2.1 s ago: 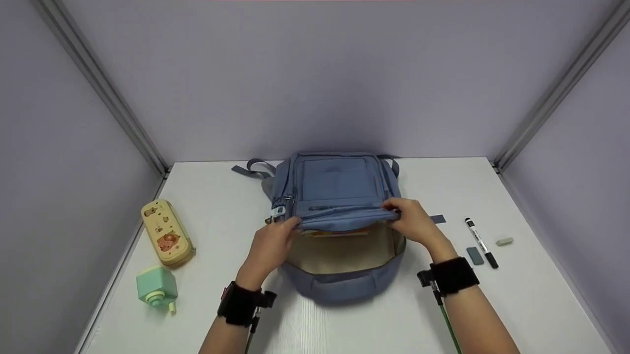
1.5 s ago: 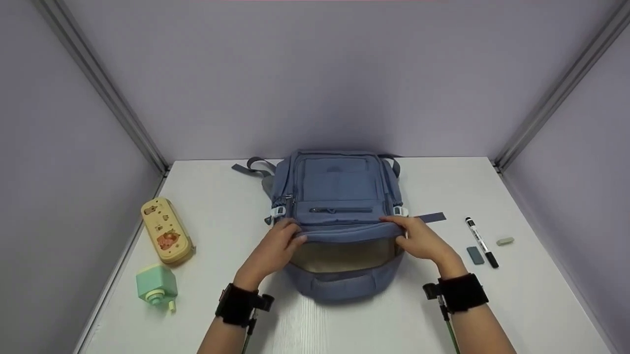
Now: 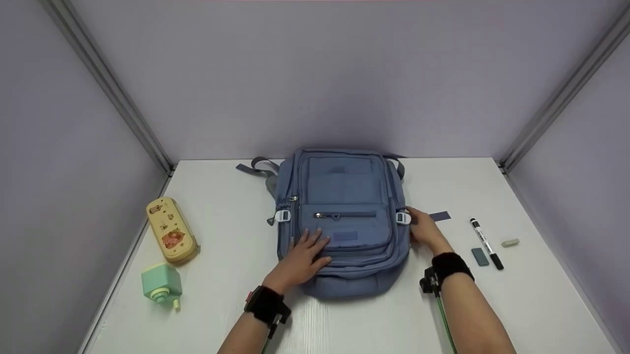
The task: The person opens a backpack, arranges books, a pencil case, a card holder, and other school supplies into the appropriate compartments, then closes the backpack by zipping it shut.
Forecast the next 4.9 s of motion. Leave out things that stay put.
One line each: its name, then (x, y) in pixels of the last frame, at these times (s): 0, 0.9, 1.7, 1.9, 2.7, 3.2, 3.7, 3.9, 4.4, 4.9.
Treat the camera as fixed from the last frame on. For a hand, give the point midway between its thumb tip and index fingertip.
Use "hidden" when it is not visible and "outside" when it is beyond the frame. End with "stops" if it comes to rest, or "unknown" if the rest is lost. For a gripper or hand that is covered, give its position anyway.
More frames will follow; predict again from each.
right hand: (407, 215) (410, 223) (414, 253) (414, 258) (408, 269) (388, 279) (365, 282) (357, 281) (359, 275) (354, 265)

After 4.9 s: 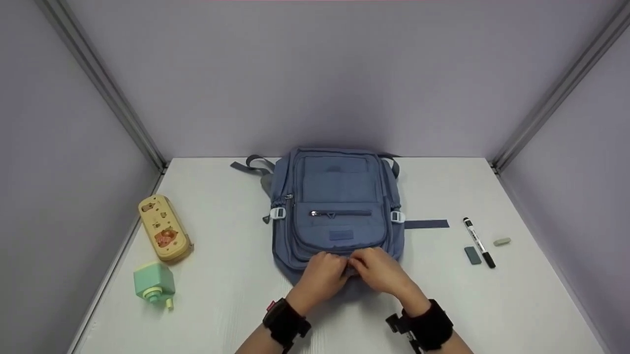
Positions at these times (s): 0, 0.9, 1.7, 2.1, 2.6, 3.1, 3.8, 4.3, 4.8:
left hand: (345, 273) (338, 276) (313, 275) (311, 275) (307, 279) (280, 268) (269, 261) (267, 253) (265, 237)
right hand: (350, 263) (358, 266) (362, 268) (347, 268) (341, 272) (344, 275) stops

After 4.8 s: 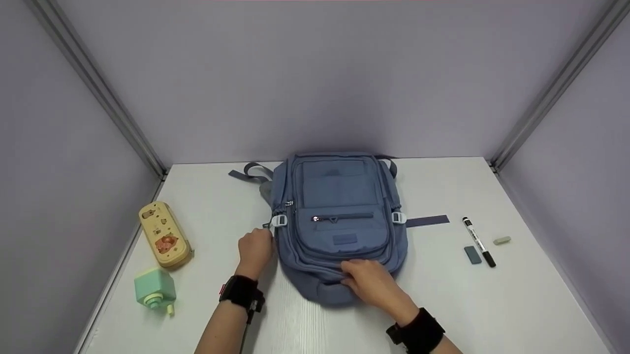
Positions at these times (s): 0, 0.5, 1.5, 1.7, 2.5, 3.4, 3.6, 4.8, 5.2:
left hand: (266, 241) (266, 235) (268, 219) (279, 212) (316, 239) (301, 234) (287, 222) (282, 210) (284, 217)
right hand: (343, 281) (344, 283) (344, 277) (351, 257) (364, 233) (363, 240) stops

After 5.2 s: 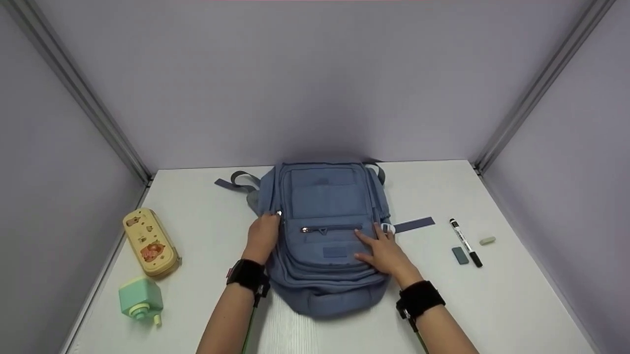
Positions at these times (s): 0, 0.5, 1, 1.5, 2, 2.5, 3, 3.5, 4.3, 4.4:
left hand: (275, 221) (276, 226) (278, 236) (275, 243) (274, 249) (274, 259) (278, 272) (288, 284) (283, 275) (285, 274)

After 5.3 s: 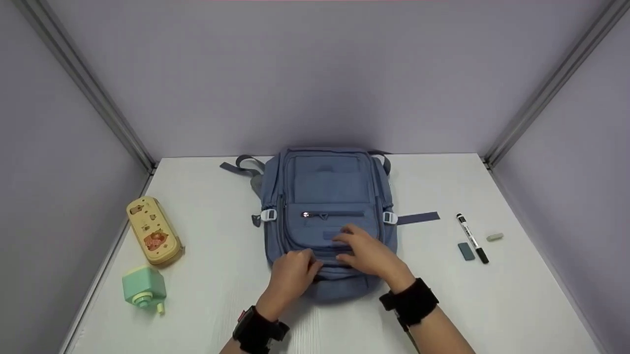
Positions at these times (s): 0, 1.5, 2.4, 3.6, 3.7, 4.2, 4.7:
left hand: (317, 265) (310, 260) (317, 263) (330, 259) stops
right hand: (334, 250) (326, 264) (355, 267) (375, 260) (380, 258) (386, 240) (384, 231)

